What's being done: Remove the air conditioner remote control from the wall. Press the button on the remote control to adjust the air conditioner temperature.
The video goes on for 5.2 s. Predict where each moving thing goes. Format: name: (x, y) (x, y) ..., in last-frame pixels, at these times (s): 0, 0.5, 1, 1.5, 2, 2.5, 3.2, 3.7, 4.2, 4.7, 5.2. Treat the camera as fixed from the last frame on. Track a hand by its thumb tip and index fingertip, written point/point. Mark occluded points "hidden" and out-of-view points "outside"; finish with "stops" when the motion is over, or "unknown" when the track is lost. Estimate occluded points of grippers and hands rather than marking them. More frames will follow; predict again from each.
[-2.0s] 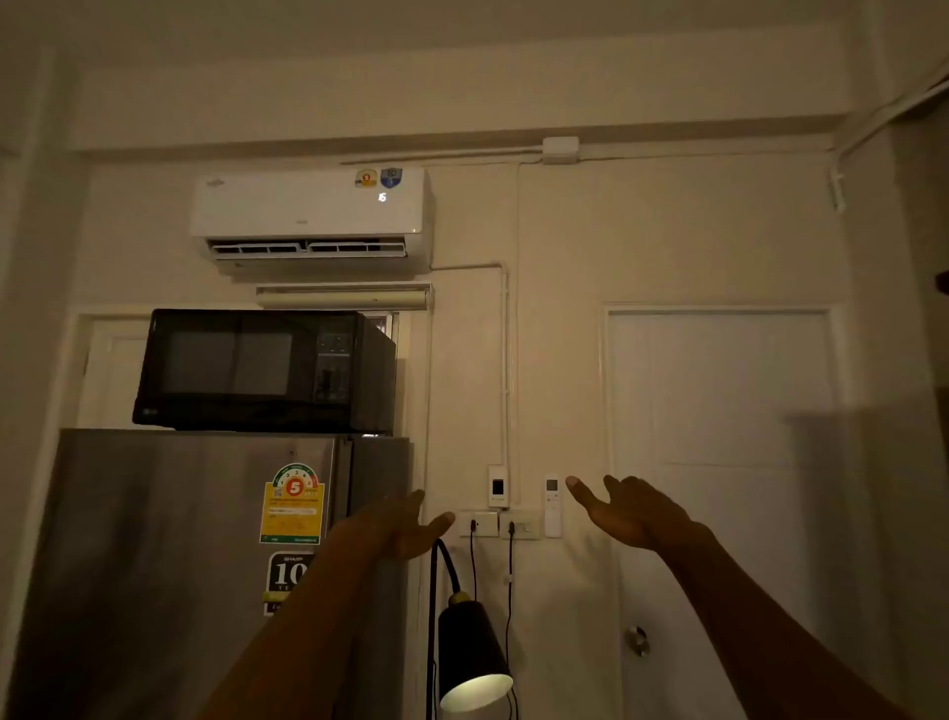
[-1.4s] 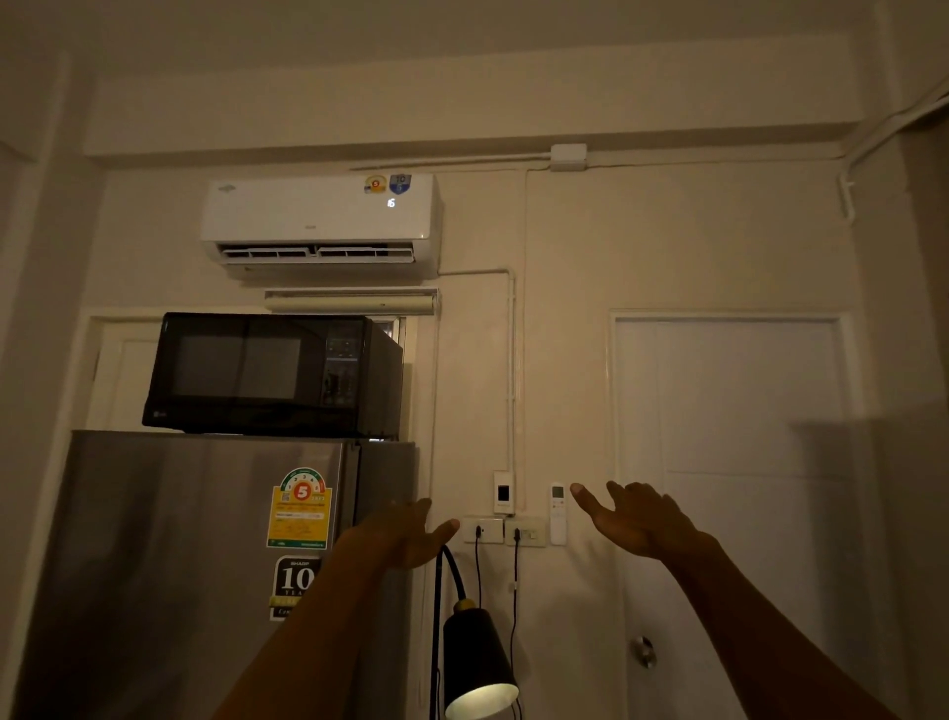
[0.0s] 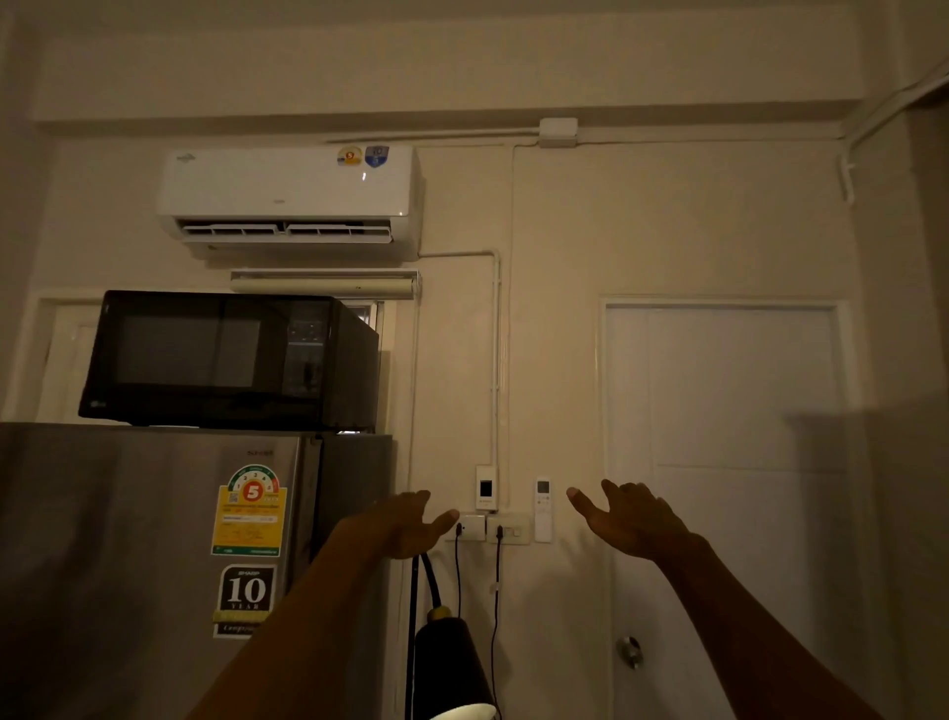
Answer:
white air conditioner remote: (543, 509) (543, 509) (543, 509) (543, 509) (543, 509) (543, 506) (544, 507) (544, 506) (543, 501) (537, 475) (534, 460)
left hand: (457, 515)/(429, 488) (498, 503)/(474, 482) (532, 519)/(512, 485) (533, 505)/(520, 476) (538, 497)/(532, 474) (536, 504)/(535, 479) (538, 501)/(535, 481) (538, 502)/(535, 480) (538, 497)/(536, 472) (530, 473)/(526, 445) (529, 457)/(525, 428)
right hand: (572, 493)/(606, 483) (584, 486)/(609, 477) (583, 479)/(597, 473) (564, 490)/(575, 471) (549, 492)/(554, 475) (548, 494)/(551, 480) (547, 500)/(552, 479) (547, 498)/(551, 478) (547, 492)/(551, 472) (539, 468)/(544, 445) (537, 453)/(544, 430)

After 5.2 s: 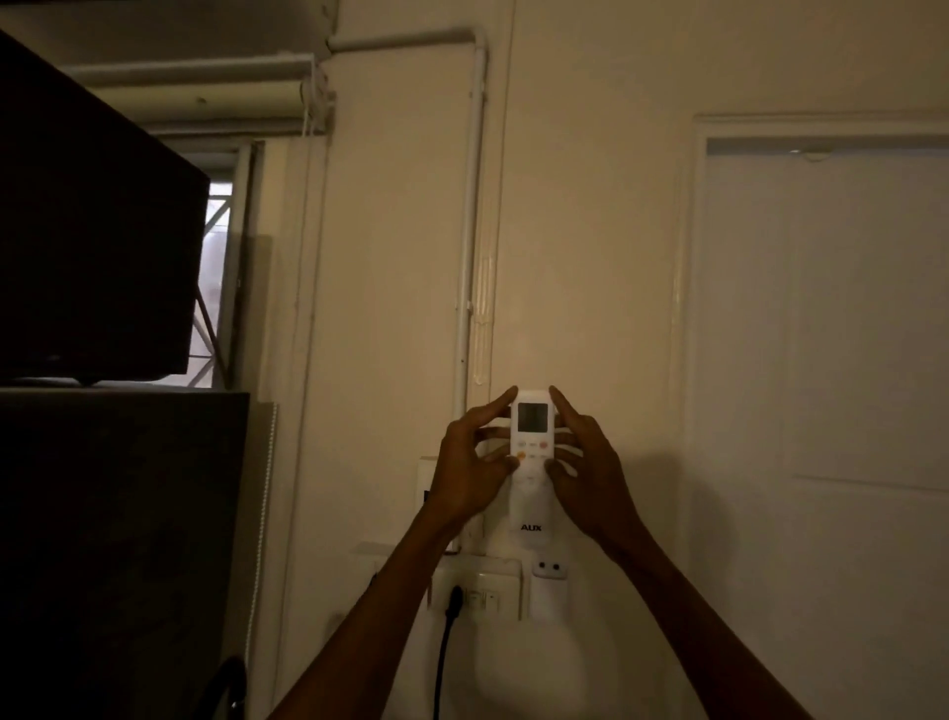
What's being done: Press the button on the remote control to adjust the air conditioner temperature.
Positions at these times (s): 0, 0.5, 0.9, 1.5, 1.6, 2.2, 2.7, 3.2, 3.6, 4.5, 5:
white air conditioner remote: (531, 468) (548, 525) hidden hidden hidden hidden hidden hidden hidden hidden hidden
left hand: (519, 458)/(513, 389) (523, 495)/(508, 374) outside/(260, 375) unknown
right hand: (538, 450)/(557, 396) (554, 490)/(588, 375) outside/(504, 396) unknown

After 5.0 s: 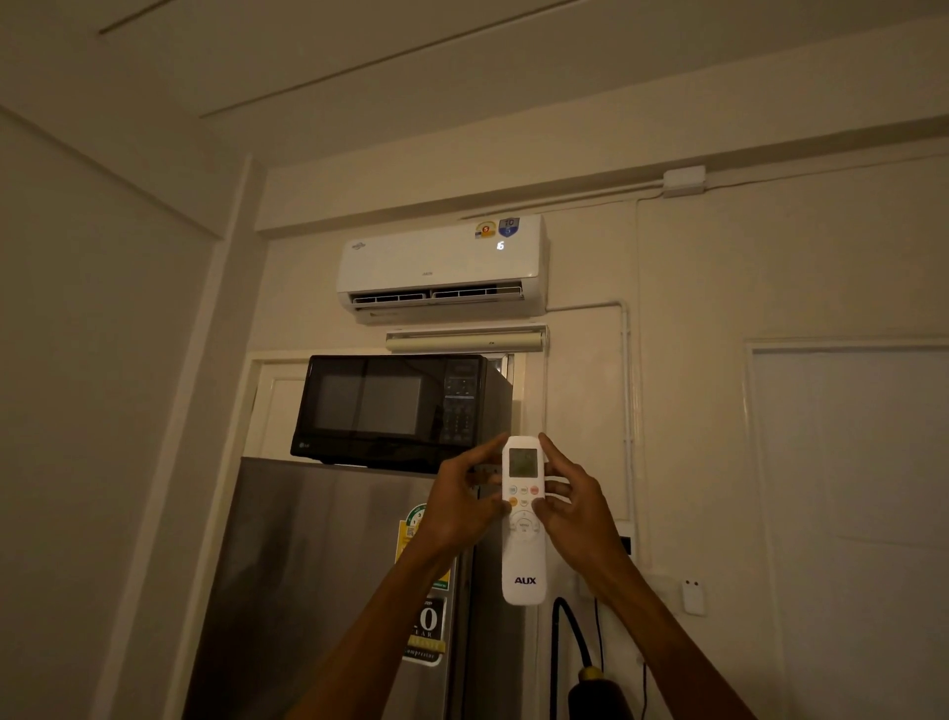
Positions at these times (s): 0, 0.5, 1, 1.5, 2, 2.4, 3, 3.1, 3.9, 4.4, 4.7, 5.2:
right hand: (529, 495)/(544, 440) (529, 497)/(544, 443) (517, 504)/(534, 443) (511, 507)/(529, 444) (517, 507)/(535, 448) (518, 507)/(536, 446) (522, 500)/(539, 443) (523, 501)/(540, 443) (525, 498)/(543, 435) (527, 501)/(545, 439) (525, 499)/(543, 442) (521, 497)/(538, 437)

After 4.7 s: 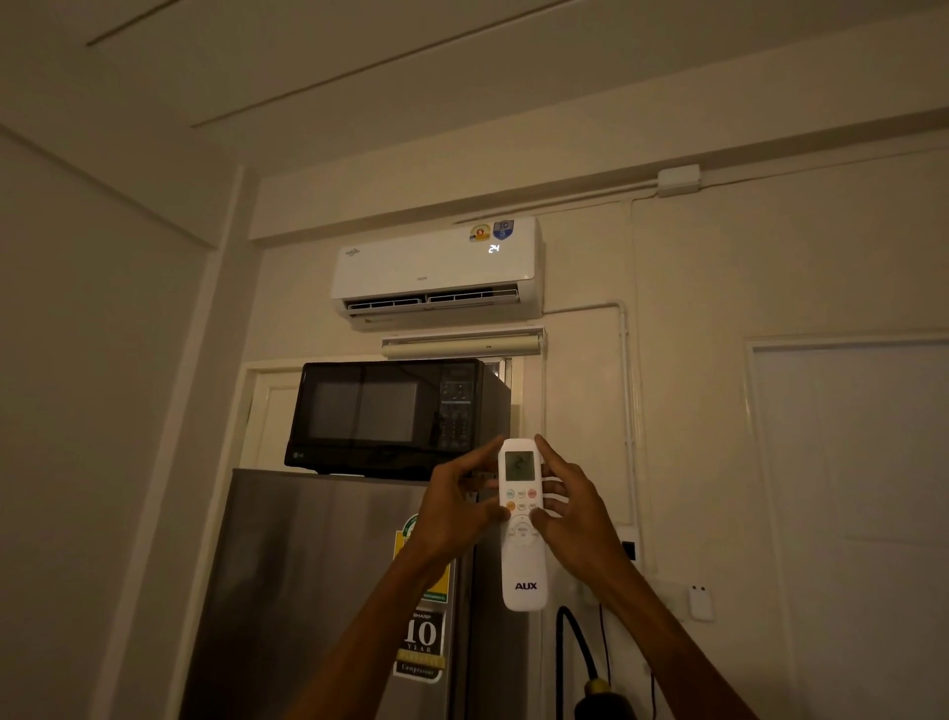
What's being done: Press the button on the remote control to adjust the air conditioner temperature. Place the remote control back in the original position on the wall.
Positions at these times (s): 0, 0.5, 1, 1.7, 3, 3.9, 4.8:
white air conditioner remote: (522, 524) (518, 521) (523, 524) (535, 522) (715, 528) (710, 531) (697, 564)
left hand: (509, 506)/(504, 440) (504, 502)/(499, 437) (511, 507)/(505, 441) (527, 505)/(519, 444) (707, 515)/(690, 471) (703, 525)/(694, 492) (689, 557)/(683, 527)
right hand: (524, 506)/(541, 446) (519, 505)/(536, 441) (526, 508)/(542, 444) (536, 508)/(551, 452) (709, 515)/(719, 471) (703, 520)/(714, 494) (698, 554)/(705, 528)

